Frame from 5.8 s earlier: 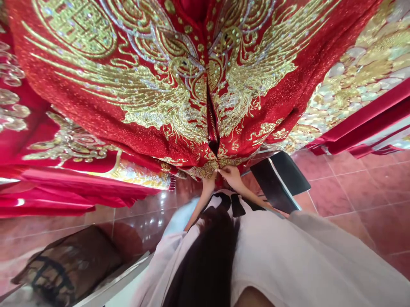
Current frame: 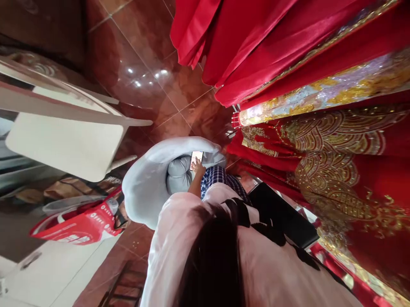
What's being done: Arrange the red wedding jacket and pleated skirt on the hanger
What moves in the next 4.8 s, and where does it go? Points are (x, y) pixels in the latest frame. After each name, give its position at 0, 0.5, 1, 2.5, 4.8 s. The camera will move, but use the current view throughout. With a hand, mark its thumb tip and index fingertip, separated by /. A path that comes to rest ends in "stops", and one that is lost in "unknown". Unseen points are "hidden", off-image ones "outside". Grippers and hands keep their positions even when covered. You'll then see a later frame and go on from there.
red gold-embroidered wedding jacket: (346, 175) (346, 175) outside hidden hidden
left hand: (207, 162)/(205, 162) (211, 161)/(209, 162) (388, 205)/(377, 194) unknown

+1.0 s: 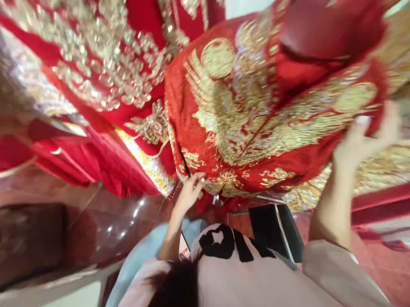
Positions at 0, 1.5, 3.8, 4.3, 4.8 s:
red gold-embroidered wedding jacket: (256, 128) (281, 138) hidden (291, 251) (308, 266)
red pleated skirt: (207, 195) (207, 195) (235, 143) (265, 152) (248, 145)
maroon hanger with metal hook: (320, 30) (330, 35) stops
left hand: (202, 182)/(206, 179) (249, 86)/(225, 8) (213, 112)/(193, 100) (223, 132)/(204, 104) (240, 154)/(236, 153)
right hand: (368, 116)/(377, 101) (268, 206)/(267, 205) unknown

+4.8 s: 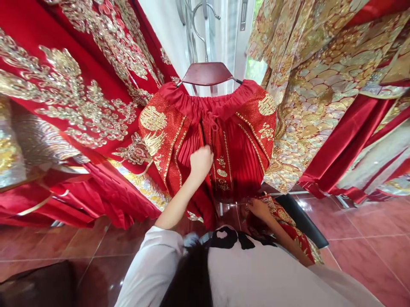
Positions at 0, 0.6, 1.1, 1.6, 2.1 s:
red gold-embroidered wedding jacket: (282, 226) (272, 222) stops
red pleated skirt: (211, 145) (218, 156) stops
left hand: (209, 154)/(207, 154) (213, 124)/(215, 112) (208, 159)/(204, 161) (202, 148)/(206, 141) (203, 144)/(204, 153)

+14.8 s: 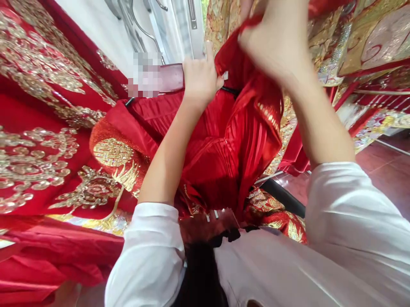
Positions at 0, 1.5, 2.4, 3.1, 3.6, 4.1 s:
red pleated skirt: hidden (194, 157) (197, 157) (192, 159) (205, 151) hidden
maroon hanger with metal hook: (168, 78) (170, 78) (170, 78) (170, 78) (157, 79) (159, 78)
left hand: (221, 78)/(217, 48) (128, 99)/(137, 119) (131, 103)/(138, 118) unknown

